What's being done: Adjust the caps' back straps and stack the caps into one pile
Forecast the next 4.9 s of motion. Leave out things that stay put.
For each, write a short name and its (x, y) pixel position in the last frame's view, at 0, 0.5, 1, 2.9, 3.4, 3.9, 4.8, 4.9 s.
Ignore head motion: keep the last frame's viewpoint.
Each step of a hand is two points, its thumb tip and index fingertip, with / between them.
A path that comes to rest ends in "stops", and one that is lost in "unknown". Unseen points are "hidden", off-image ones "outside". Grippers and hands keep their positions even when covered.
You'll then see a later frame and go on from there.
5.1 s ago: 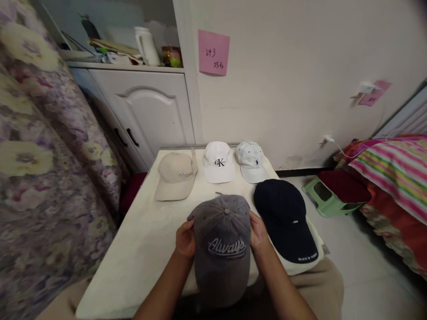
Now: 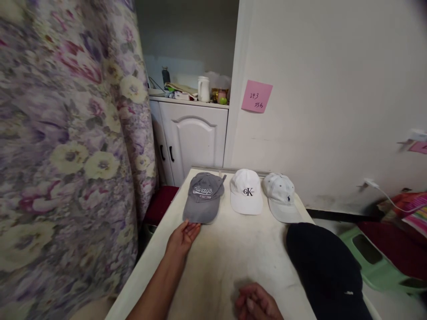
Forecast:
left hand: (190, 222)/(190, 223) (194, 223)/(195, 224) (202, 221)/(198, 225) (193, 229)/(193, 227) (191, 176)/(195, 177) (188, 182)/(195, 182) (186, 206)/(184, 200) (189, 214)/(183, 206)

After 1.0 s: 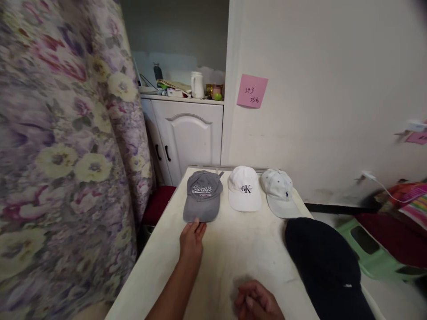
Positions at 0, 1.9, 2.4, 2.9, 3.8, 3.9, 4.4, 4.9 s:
left hand: (200, 220)/(195, 225) (191, 229)/(190, 227) (187, 175)/(192, 176) (185, 182)/(193, 181) (183, 206)/(182, 200) (186, 214)/(181, 206) (195, 241)/(192, 230) (198, 240)/(196, 232)

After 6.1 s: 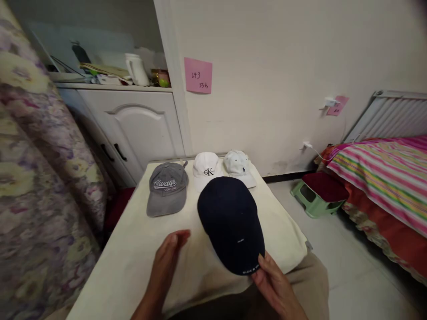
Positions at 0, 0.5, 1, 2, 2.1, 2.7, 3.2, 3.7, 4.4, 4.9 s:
navy cap with lettered brim: (231, 222) (209, 255) (226, 274) (235, 314) (231, 315) outside outside outside outside outside
left hand: (177, 234)/(184, 231) (166, 232)/(170, 218) (193, 251)/(191, 250) (207, 285)/(209, 280) (199, 288)/(204, 281) (200, 284)/(202, 283) (195, 280)/(191, 276) (206, 298)/(203, 306) (214, 281)/(214, 289) (214, 283)/(214, 288)
right hand: (259, 253)/(252, 242) (237, 263)/(234, 243) unknown

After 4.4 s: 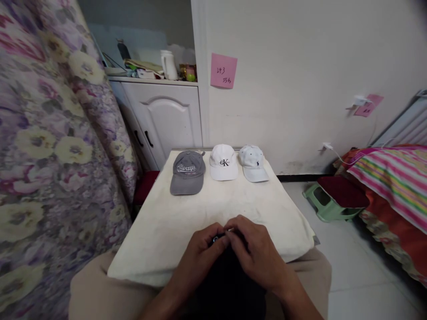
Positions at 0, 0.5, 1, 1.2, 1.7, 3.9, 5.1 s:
navy cap with lettered brim: (227, 281) (234, 278) (230, 278) (230, 276) (227, 269) (227, 224) (185, 146)
left hand: (231, 238)/(231, 245) (231, 239)/(230, 245) (227, 236)/(226, 240) (224, 237)/(221, 241) (213, 226)/(211, 229) (206, 215)/(211, 216) (179, 155)/(177, 148)
right hand: (228, 237)/(223, 234) (242, 219)/(237, 219) (237, 232)/(232, 237) (235, 233)/(238, 239) (267, 244)/(257, 239) (246, 207)/(244, 207) (242, 208)/(241, 206)

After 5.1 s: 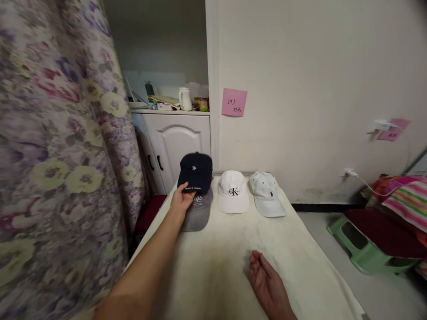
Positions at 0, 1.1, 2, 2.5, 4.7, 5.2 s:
navy cap with lettered brim: (195, 173) (194, 195) (193, 202) (193, 202) (192, 208) (192, 206)
left hand: (189, 183)/(187, 176) (186, 210)/(185, 205) (183, 221)/(180, 223) (182, 220)/(173, 215) (176, 198)/(177, 201) (176, 193)/(178, 194)
right hand: (259, 256)/(257, 253) (257, 257)/(255, 254) (258, 257)/(254, 254) (254, 254)/(251, 251) (210, 199)/(212, 199) (210, 199)/(213, 198)

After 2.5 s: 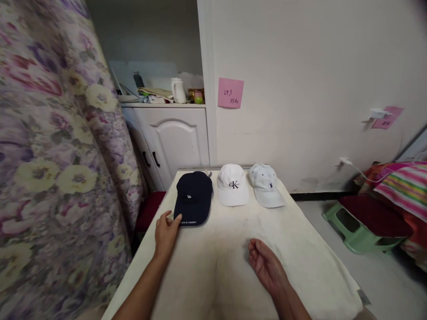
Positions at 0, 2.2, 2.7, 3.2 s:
left hand: (183, 216)/(174, 211) (176, 194)/(177, 198) (175, 190)/(177, 191) unknown
right hand: (256, 244)/(254, 241) (210, 193)/(212, 193) stops

